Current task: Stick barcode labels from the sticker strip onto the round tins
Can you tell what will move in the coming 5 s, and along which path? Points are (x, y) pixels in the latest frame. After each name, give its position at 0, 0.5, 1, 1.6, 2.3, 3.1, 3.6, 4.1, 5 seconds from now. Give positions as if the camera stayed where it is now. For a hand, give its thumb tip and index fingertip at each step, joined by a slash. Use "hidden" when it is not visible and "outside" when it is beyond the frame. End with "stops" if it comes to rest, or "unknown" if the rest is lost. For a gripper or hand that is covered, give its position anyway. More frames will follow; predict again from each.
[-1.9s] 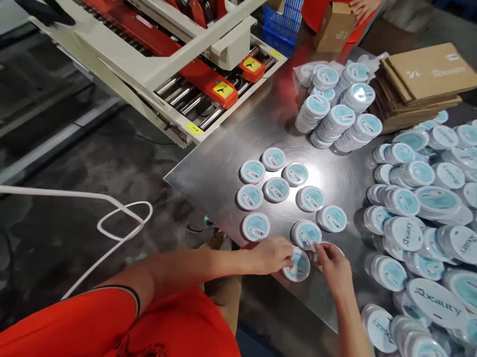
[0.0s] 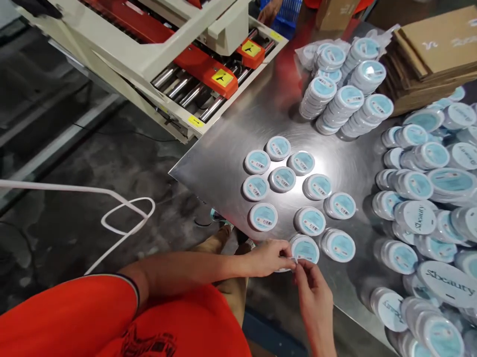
barcode sticker strip: (287, 264) (287, 274) hidden hidden hidden hidden (311, 267) hidden hidden
small barcode label: (296, 261) (322, 267) (297, 255) (295, 254) (297, 251) (290, 233) stops
small barcode label: hidden hidden hidden hidden hidden (298, 253) (316, 269) (348, 256) (341, 251)
round white and blue tin: (304, 250) (304, 250) (304, 250) (304, 250) (295, 241) (291, 228) stops
left hand: (295, 267)/(288, 262) (289, 281)/(286, 277) (287, 268)/(283, 270) (286, 268)/(285, 270) (288, 267)/(288, 268) unknown
right hand: (298, 265)/(295, 265) (319, 267)/(319, 272) (305, 254)/(306, 260) (300, 251)/(302, 258) (303, 251)/(309, 258) (309, 260)/(302, 255) (323, 272)/(317, 278) (360, 257)/(357, 261) (345, 249)/(347, 254)

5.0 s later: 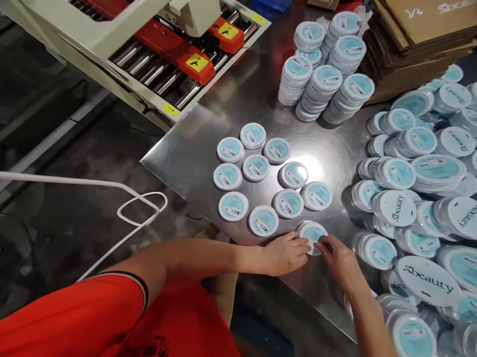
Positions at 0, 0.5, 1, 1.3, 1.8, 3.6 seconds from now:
barcode sticker strip: hidden hidden (129, 234) outside (175, 165) (201, 191)
round white and blue tin: (313, 236) (313, 236) (304, 244) (304, 223) (293, 176) hidden
round white and blue tin: (230, 150) (230, 150) (230, 150) (230, 150) (231, 129) (285, 149)
left hand: (303, 259)/(302, 259) (301, 263)/(300, 262) (84, 181)/(101, 187) unknown
right hand: (317, 242)/(320, 248) (322, 243)/(334, 241) (305, 246)/(316, 246) (311, 228)/(319, 232) (302, 174)/(318, 179) unknown

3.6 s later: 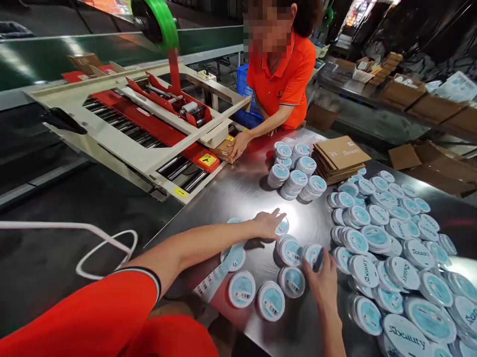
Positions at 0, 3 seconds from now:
barcode sticker strip: (216, 278) (245, 239)
round white and blue tin: (280, 225) (281, 197)
left hand: (276, 241)/(284, 215) (277, 197)/(274, 198)

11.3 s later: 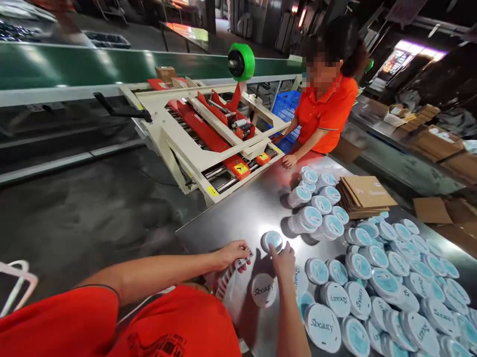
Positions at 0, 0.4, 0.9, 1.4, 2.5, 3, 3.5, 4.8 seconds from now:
barcode sticker strip: (228, 277) (224, 270) (222, 274) (217, 276) (217, 269) (218, 274) hidden hidden
round white and blue tin: hidden (293, 276) (295, 260) (273, 253) stops
round white and blue tin: (264, 290) (264, 290) (264, 290) (264, 290) (264, 290) (264, 290) (251, 279) (244, 264)
round white and blue tin: hidden hidden hidden hidden hidden hidden (304, 303) (263, 301)
left hand: (253, 254)/(248, 255) (252, 253)/(253, 255) (250, 251)/(252, 249) (239, 253)/(244, 251) (241, 245)/(246, 246) (246, 257)/(250, 258) (234, 305)/(245, 302) (224, 290)/(227, 290)

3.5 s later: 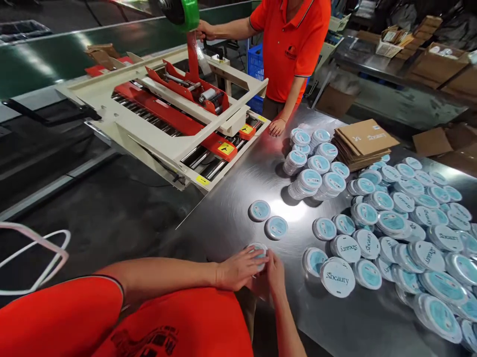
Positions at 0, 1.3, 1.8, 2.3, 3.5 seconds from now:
round white and blue tin: (258, 255) (245, 245) (232, 237) stops
round white and blue tin: (315, 262) (276, 268) (270, 261) (270, 261) hidden
left hand: (249, 279)/(259, 274) (237, 268)/(240, 268) (235, 265)/(238, 265) (235, 257)/(239, 252) (253, 228)/(256, 226)
right hand: (269, 249)/(262, 260) (282, 271)/(283, 281) (262, 267)/(253, 279) (252, 238)/(253, 236) (290, 258)/(299, 251)

